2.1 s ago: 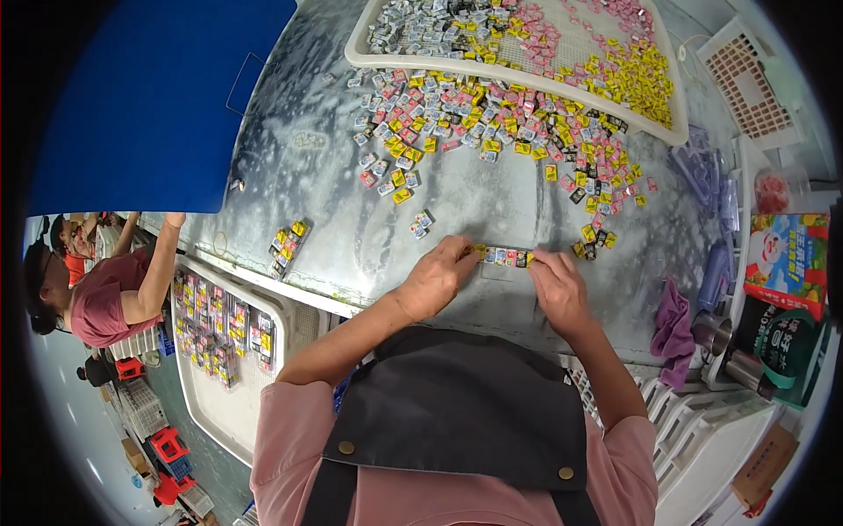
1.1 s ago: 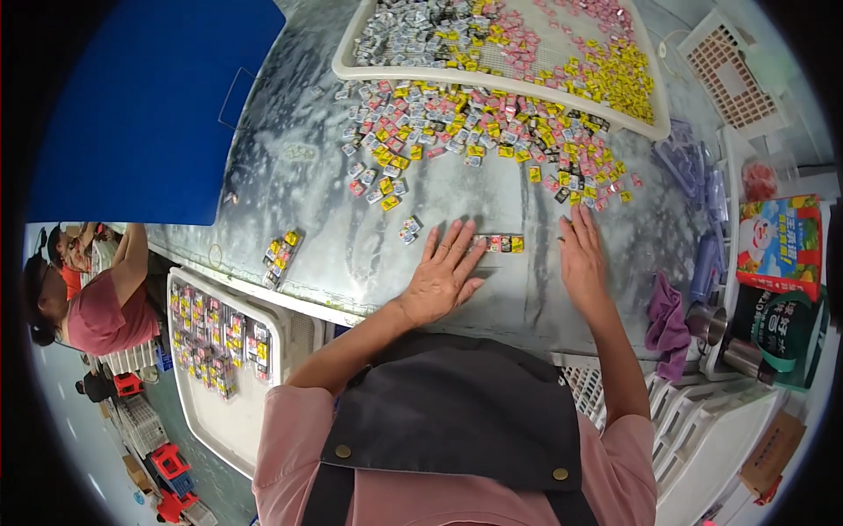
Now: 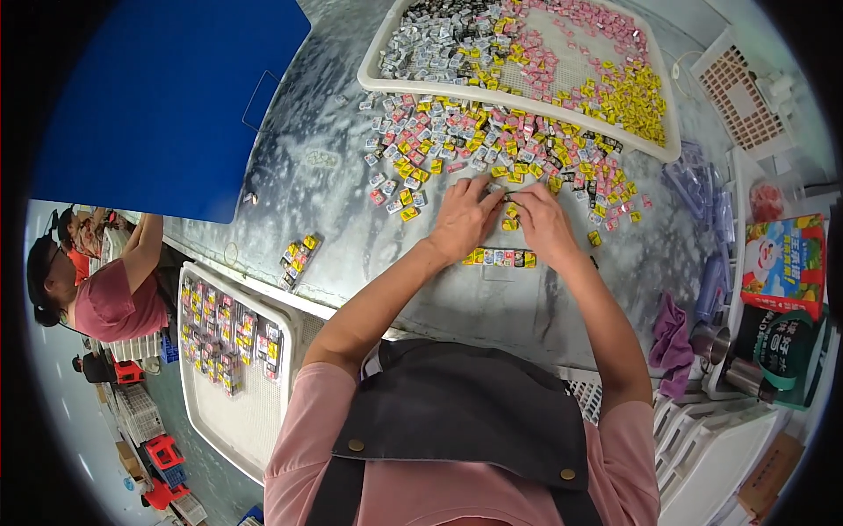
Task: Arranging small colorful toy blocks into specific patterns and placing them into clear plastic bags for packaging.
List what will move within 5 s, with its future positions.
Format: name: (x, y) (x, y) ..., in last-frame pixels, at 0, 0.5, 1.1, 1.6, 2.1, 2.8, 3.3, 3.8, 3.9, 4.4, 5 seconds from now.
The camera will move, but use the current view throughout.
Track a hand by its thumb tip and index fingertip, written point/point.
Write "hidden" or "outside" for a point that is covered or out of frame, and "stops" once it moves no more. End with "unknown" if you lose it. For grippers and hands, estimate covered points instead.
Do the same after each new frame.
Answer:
clear plastic pack of colorful blocks: (499, 259) (499, 259) (499, 259) (499, 259) (499, 259) (499, 259) (498, 258) (499, 259) (498, 257) (502, 258) (450, 256)
short row of three toy blocks: hidden hidden (506, 217) (505, 205) (503, 208) (503, 275) (501, 274) (500, 274) (496, 271) (505, 271) (447, 265)
left hand: (494, 214)/(500, 186) (472, 219)/(473, 198) (475, 215)/(481, 206) (486, 219)/(490, 201) (492, 217)/(500, 199) (494, 283)/(501, 266) (486, 291)/(493, 271) (488, 298)/(495, 266) (487, 297)/(492, 261) (461, 259)/(459, 251) (419, 234)/(420, 225)
right hand: (521, 209)/(514, 196) (530, 217)/(537, 210) (509, 226)/(520, 211) (516, 220)/(515, 200) (506, 219)/(508, 204) (508, 283)/(509, 266) (508, 293)/(511, 274) (500, 299)/(509, 262) (495, 302)/(506, 259) (551, 258)/(551, 250) (482, 293)/(486, 299)

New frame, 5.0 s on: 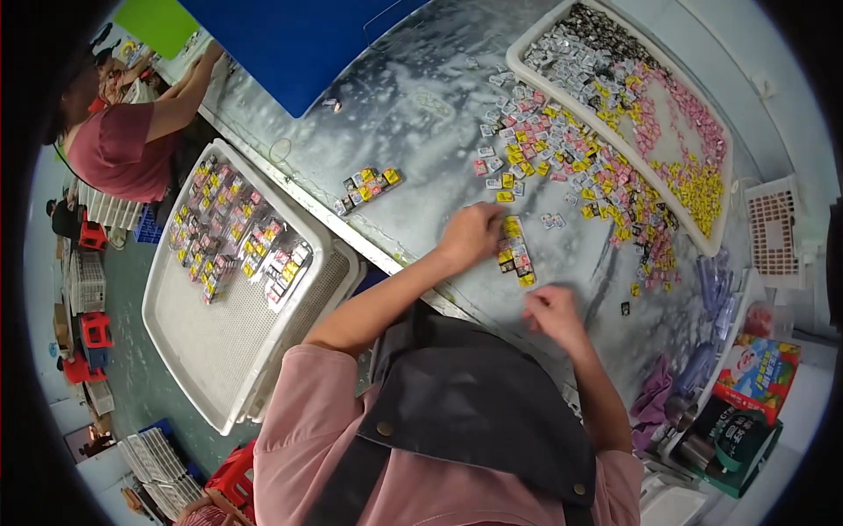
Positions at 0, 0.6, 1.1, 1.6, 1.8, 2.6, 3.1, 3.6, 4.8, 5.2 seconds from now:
clear plastic pack of colorful blocks: (516, 252) (532, 258) (491, 236) (417, 204) (374, 190) (375, 190) (369, 189) (353, 184) (367, 190) (367, 190)
short row of three toy blocks: (506, 259) (521, 255) (485, 225) (413, 191) (367, 178) (368, 179) (363, 181) (342, 176) (359, 178) (359, 178)
left hand: (494, 220)/(496, 212) (516, 289)/(508, 297) (452, 247)/(453, 250) (378, 214)/(379, 218) (338, 203)/(340, 205) (339, 203)/(336, 201) (344, 202)/(326, 198) (340, 206)/(323, 183) (514, 289)/(512, 262) (513, 284)/(517, 261)
right hand: (526, 298)/(525, 305) (562, 237)/(564, 233) (530, 220)/(530, 227) (467, 190)/(468, 198) (414, 173)/(417, 178) (409, 174)/(415, 177) (415, 179)/(418, 183) (629, 302)/(631, 300) (627, 327)/(644, 316) (669, 268)/(685, 269)

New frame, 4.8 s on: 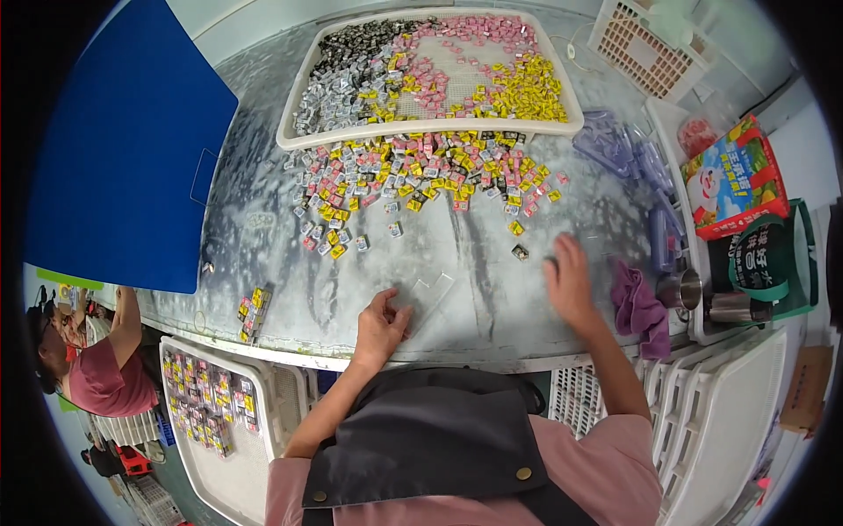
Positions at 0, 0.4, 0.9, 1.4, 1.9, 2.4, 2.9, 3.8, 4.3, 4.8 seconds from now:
clear plastic blister tray: (424, 301) (428, 303) (426, 297) (442, 300) (449, 315) (439, 312) (440, 321) (428, 325) stops
long row of colorful toy blocks: hidden hidden hidden hidden hidden hidden hidden (422, 248) (413, 246) (419, 265)
left hand: (409, 311)/(397, 290) (403, 308)/(394, 288) (405, 309)/(395, 289) (419, 309)/(420, 280) (400, 275)/(381, 242) (404, 305)/(395, 286) (434, 315)/(419, 301) (409, 265)/(395, 248) (408, 263)/(400, 245) (397, 284)/(397, 263)
right hand: (550, 263)/(558, 240) (554, 177)/(573, 164) (469, 205)/(475, 185) (417, 226)/(421, 195) (426, 237)/(424, 199) (450, 319)/(451, 300) (445, 319)/(454, 317) (433, 256)/(433, 236) (422, 252)/(422, 236) (432, 268)/(431, 256)

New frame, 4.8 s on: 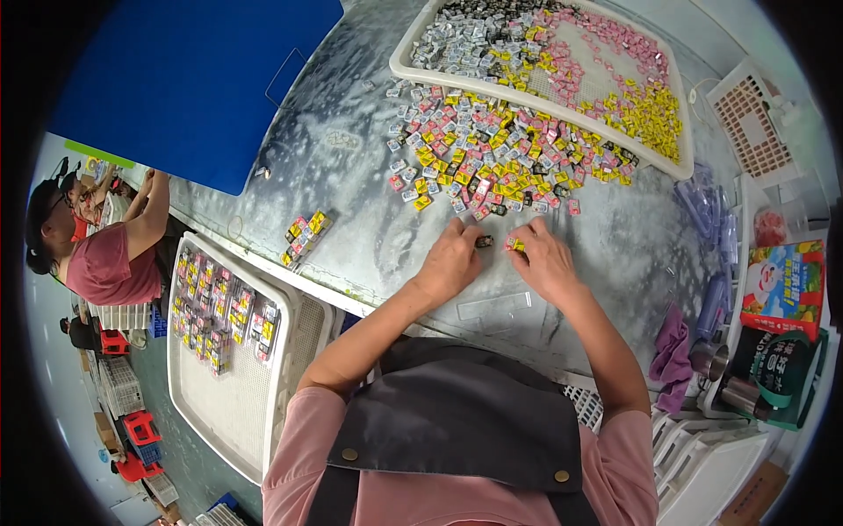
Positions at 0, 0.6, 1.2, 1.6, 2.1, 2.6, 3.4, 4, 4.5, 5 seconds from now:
clear plastic blister tray: (497, 310) (497, 310) (497, 310) (497, 310) (497, 310) (497, 310) (497, 310) (500, 304) (495, 291) (495, 291)
left hand: (472, 254)/(480, 234) (497, 254)/(498, 238) (486, 245)/(488, 231) (469, 257)/(473, 233) (475, 253)/(483, 226) (491, 258)/(492, 233) (467, 257)/(469, 230) (481, 311)/(481, 287) (474, 264)/(476, 239) (478, 254)/(483, 235)
right hand: (514, 251)/(517, 239) (517, 252)/(519, 237) (516, 255)/(518, 239) (528, 262)/(528, 231) (528, 257)/(526, 235) (515, 257)/(512, 238) (524, 216)/(529, 208) (535, 251)/(535, 226) (527, 253)/(524, 227) (519, 254)/(513, 233)

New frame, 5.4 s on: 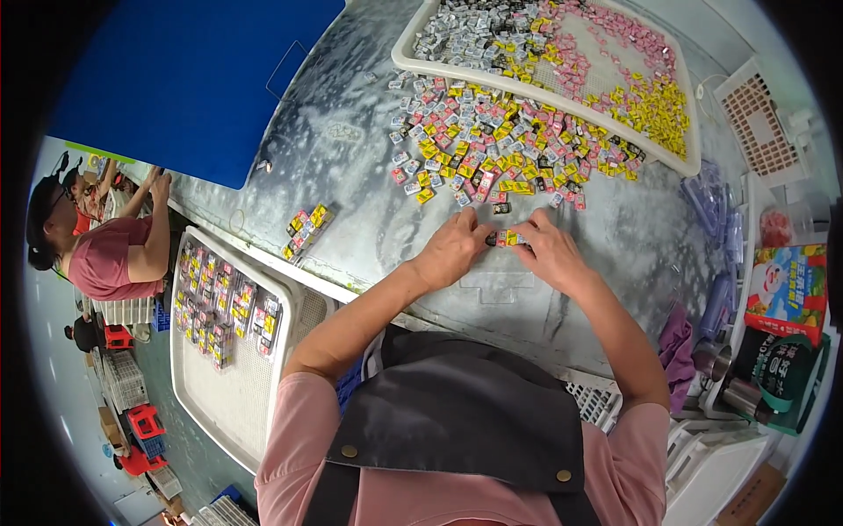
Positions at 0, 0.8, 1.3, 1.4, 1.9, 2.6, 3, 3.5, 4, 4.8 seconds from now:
long row of colorful toy blocks: (502, 238) (502, 273) (500, 283) (500, 282) (497, 279) stops
left hand: (482, 249)/(491, 228) (481, 284)/(488, 264) (476, 291)/(487, 273) (474, 292)/(486, 274) (459, 300)/(476, 275) (480, 304)/(490, 266) (488, 305)/(496, 262) (476, 235)/(483, 205) (466, 225)/(470, 204) (481, 233)/(473, 212)
right hand: (518, 251)/(515, 232) (520, 284)/(517, 266) (517, 292)/(515, 277) (517, 293)/(516, 279) (519, 314)/(518, 286) (499, 321)/(511, 273) (502, 297)/(509, 263) (510, 229)/(510, 212) stops

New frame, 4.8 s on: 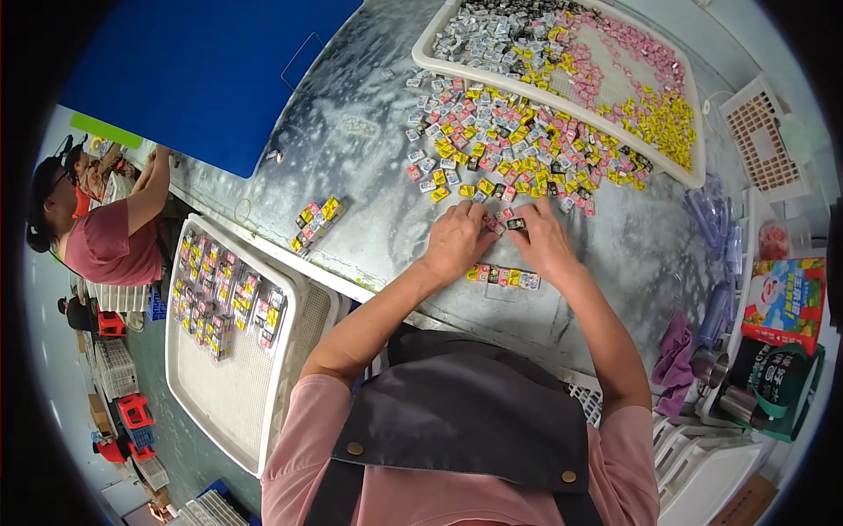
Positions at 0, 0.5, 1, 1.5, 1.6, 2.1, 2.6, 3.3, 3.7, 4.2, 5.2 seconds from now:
short row of gray, pink and black blocks: (508, 222) (491, 211) (515, 223) (518, 225) (517, 224) (519, 229) (505, 294) (496, 292) (494, 292) (501, 289) (517, 288)
left hand: (493, 234)/(486, 213) (473, 209)/(470, 196) (504, 224)/(505, 213) (482, 226)/(482, 210) (495, 229)/(497, 209) (513, 237)/(515, 223) (495, 302)/(505, 283) (475, 312)/(488, 290) (483, 312)/(493, 282) (460, 269)/(457, 256) (499, 252)/(501, 244)
right hand: (515, 232)/(517, 214) (496, 220)/(500, 203) (518, 236)/(518, 213) (519, 236)/(521, 207) (523, 239)/(525, 208) (527, 241)/(526, 223) (511, 303)/(513, 291) (503, 328)/(508, 293) (493, 336)/(499, 285) (555, 283)/(552, 277) (514, 329)/(521, 340)

